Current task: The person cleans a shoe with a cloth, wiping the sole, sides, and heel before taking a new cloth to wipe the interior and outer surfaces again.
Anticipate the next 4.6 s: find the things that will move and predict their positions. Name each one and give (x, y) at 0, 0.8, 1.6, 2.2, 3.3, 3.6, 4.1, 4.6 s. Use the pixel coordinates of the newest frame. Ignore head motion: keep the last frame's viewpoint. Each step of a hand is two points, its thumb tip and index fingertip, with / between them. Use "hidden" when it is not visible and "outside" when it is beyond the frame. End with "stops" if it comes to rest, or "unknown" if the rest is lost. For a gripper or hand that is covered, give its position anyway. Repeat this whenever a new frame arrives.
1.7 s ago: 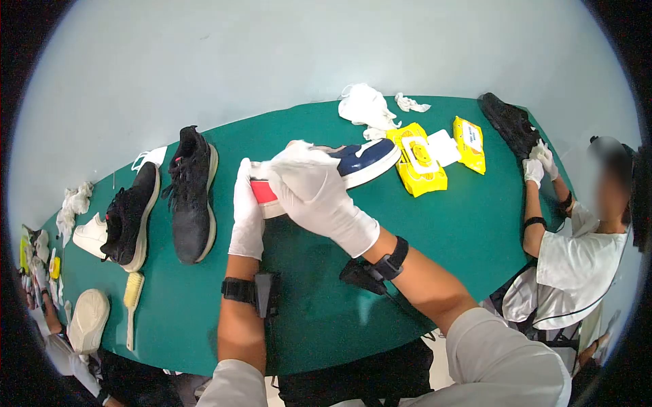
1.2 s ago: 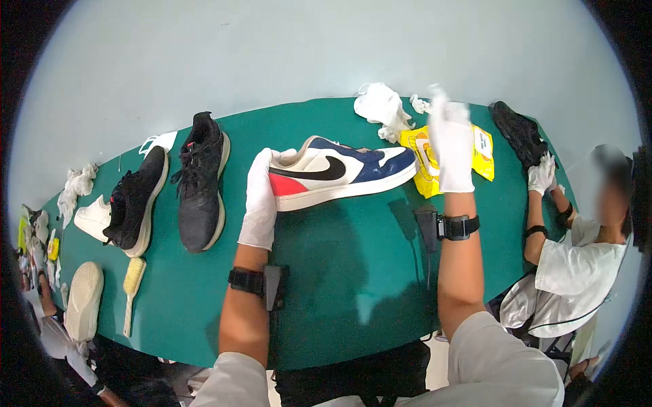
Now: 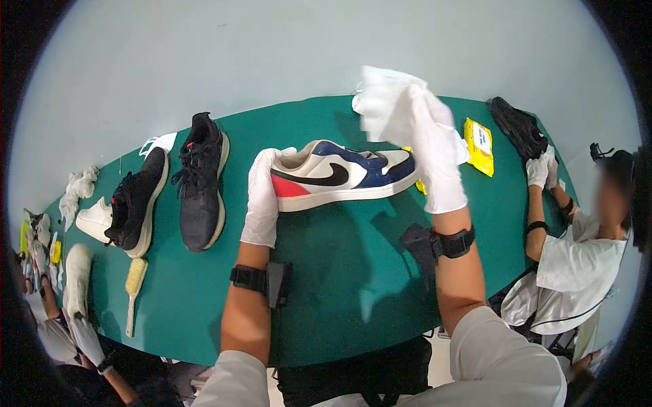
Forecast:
white, navy and red Nike sneaker: (339, 176) (314, 179) (313, 180) (311, 181) (344, 179) (322, 166) (341, 183) (388, 172)
white wet wipe: (387, 104) (360, 144) (350, 151) (350, 146) (393, 106) (403, 108) (349, 115) (383, 96)
left hand: (268, 151)/(284, 153) (272, 151)/(288, 150) (274, 151)/(289, 147) (261, 148)/(288, 147) (324, 158)/(323, 151) (278, 127)/(282, 156) (286, 121)/(304, 132) (373, 196)/(355, 165)
right hand: (413, 87)/(396, 86) (325, 158)/(322, 135) (319, 165)/(312, 156) (316, 164)/(314, 152) (427, 88)/(408, 80) (403, 98)/(393, 97) (350, 148)/(339, 113) (432, 101)/(413, 94)

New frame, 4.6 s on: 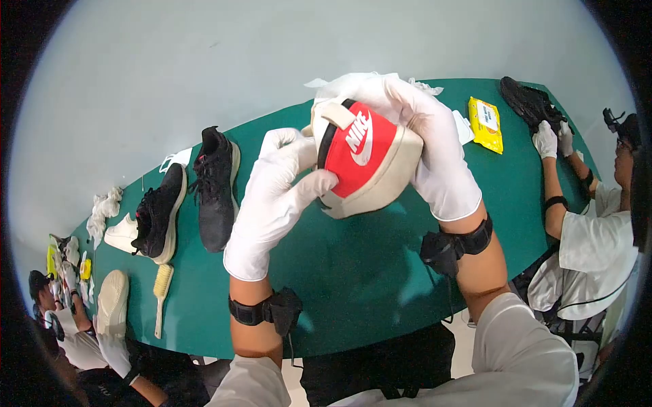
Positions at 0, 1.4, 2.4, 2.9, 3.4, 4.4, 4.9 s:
white, navy and red Nike sneaker: (362, 158) (304, 101) (257, 140) (279, 121) (315, 116) (362, 133) (338, 155)
white wet wipe: (346, 88) (334, 89) (302, 157) (321, 123) (385, 101) (393, 81) (348, 104)
left hand: (347, 183)/(333, 156) (300, 136)/(306, 122) (221, 138)/(228, 130) (264, 127)/(261, 110) (310, 133)/(295, 112) (328, 159)/(322, 152) (304, 166)/(301, 146)
right hand: (395, 82)/(377, 79) (318, 141)/(305, 107) (314, 179)/(305, 156) (317, 147)/(314, 116) (415, 84)/(389, 75) (396, 84)/(379, 85) (375, 110)/(345, 102)

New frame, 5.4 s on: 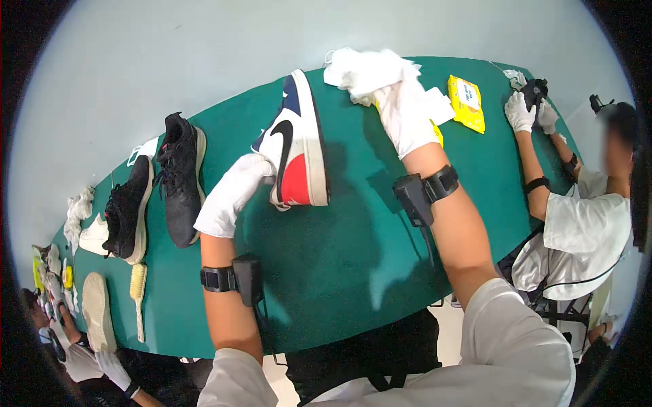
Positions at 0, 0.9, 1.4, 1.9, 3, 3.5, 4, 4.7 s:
white wet wipe: (372, 71) (300, 131) (297, 183) (299, 209) (304, 246) (323, 136) (328, 138) (365, 117)
left hand: (273, 168)/(275, 172) (285, 150)/(293, 146) (279, 144)/(292, 144) (278, 141)/(293, 142) (275, 139)/(287, 138) (273, 137)/(287, 132) (271, 141)/(284, 138) (272, 141)/(284, 138)
right hand: (396, 60)/(377, 56) (315, 160)/(303, 149) (314, 213)/(312, 201) (320, 235)/(306, 211) (328, 249)/(320, 244) (331, 111)/(318, 107) (338, 117)/(326, 115) (366, 88)/(357, 89)

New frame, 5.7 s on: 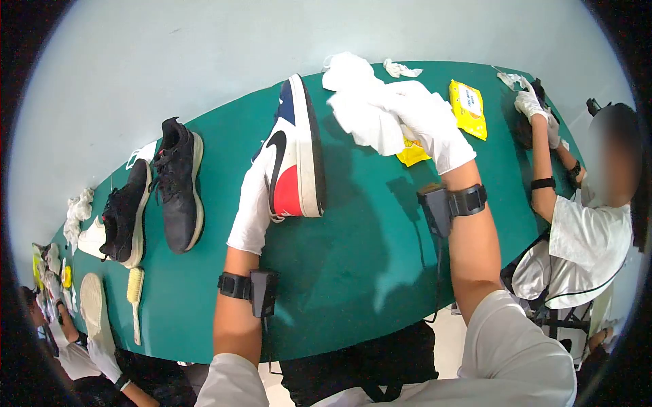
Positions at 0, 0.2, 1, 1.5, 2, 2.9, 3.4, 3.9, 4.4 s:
white, navy and red Nike sneaker: (295, 151) (294, 150) (296, 156) (300, 169) (290, 181) (298, 171) (299, 157) (292, 174) (296, 177)
white wet wipe: (365, 117) (365, 104) (310, 127) (369, 70) (275, 165) (308, 95) (285, 212) (340, 98) (292, 131)
left hand: (267, 148)/(277, 143) (268, 147)/(277, 142) (281, 152)/(292, 147) (282, 157)/(303, 159) (264, 156)/(287, 146) (282, 158)/(299, 156) (275, 159)/(298, 155) (274, 155)/(298, 156) (270, 153)/(291, 151)
right hand: (370, 101)/(368, 99) (376, 88)/(367, 84) (319, 143)/(311, 127) (355, 96)/(352, 84) (286, 195)/(271, 187) (328, 119)/(317, 101) (306, 234)/(325, 228) (367, 86)/(353, 73) (308, 153)/(292, 138)

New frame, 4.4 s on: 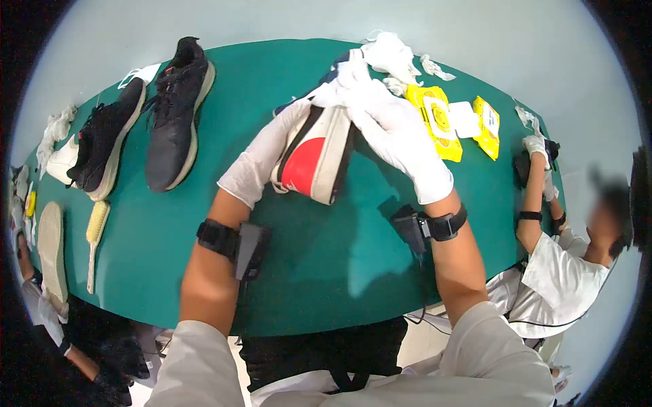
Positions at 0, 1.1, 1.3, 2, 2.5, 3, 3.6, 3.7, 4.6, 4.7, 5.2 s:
white wet wipe: (344, 83) (358, 75) (340, 82) (300, 222) (439, 61) (377, 64) (330, 105) (329, 105) (351, 132) (408, 68) (352, 83)
right hand: (355, 112)/(342, 91) (373, 92)/(372, 70) (353, 103)/(347, 84) (307, 263)/(296, 261) (480, 71)/(459, 52) (377, 91)/(371, 65) (330, 137)/(320, 119) (326, 141)/(315, 126) (410, 85)/(375, 83) (451, 64)/(425, 44) (359, 102)/(344, 88)

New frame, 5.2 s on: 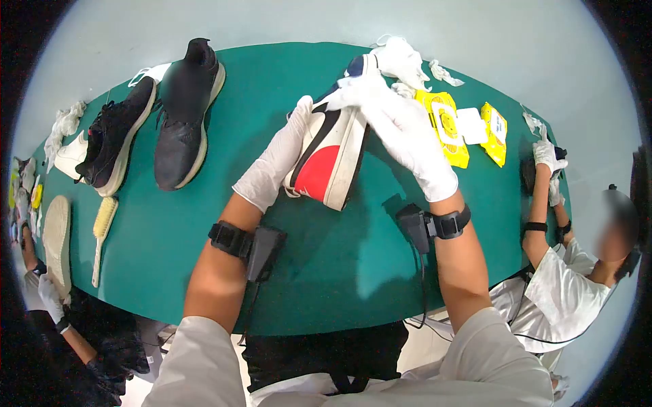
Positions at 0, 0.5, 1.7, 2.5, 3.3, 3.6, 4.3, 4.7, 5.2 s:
white, navy and red Nike sneaker: (332, 137) (338, 129) (329, 136) (340, 122) (332, 137) (331, 135) (338, 130) (332, 141) (335, 140)
white wet wipe: (357, 90) (337, 143) (359, 84) (307, 215) (366, 83) (350, 102) (309, 253) (400, 80) (340, 114)
left hand: (303, 98)/(327, 114) (307, 100)/(339, 114) (307, 99)/(333, 112) (311, 103)/(337, 120) (309, 103)/(333, 116) (307, 96)/(338, 109) (311, 101)/(338, 117) (312, 99)/(338, 113) (307, 98)/(341, 110)
right hand: (364, 108)/(349, 94) (344, 158)/(338, 163) (366, 104)/(348, 90) (307, 240)/(322, 240) (372, 103)/(359, 88) (362, 116)/(350, 115) (310, 265)/(328, 269) (450, 64)/(420, 46) (344, 130)/(332, 128)

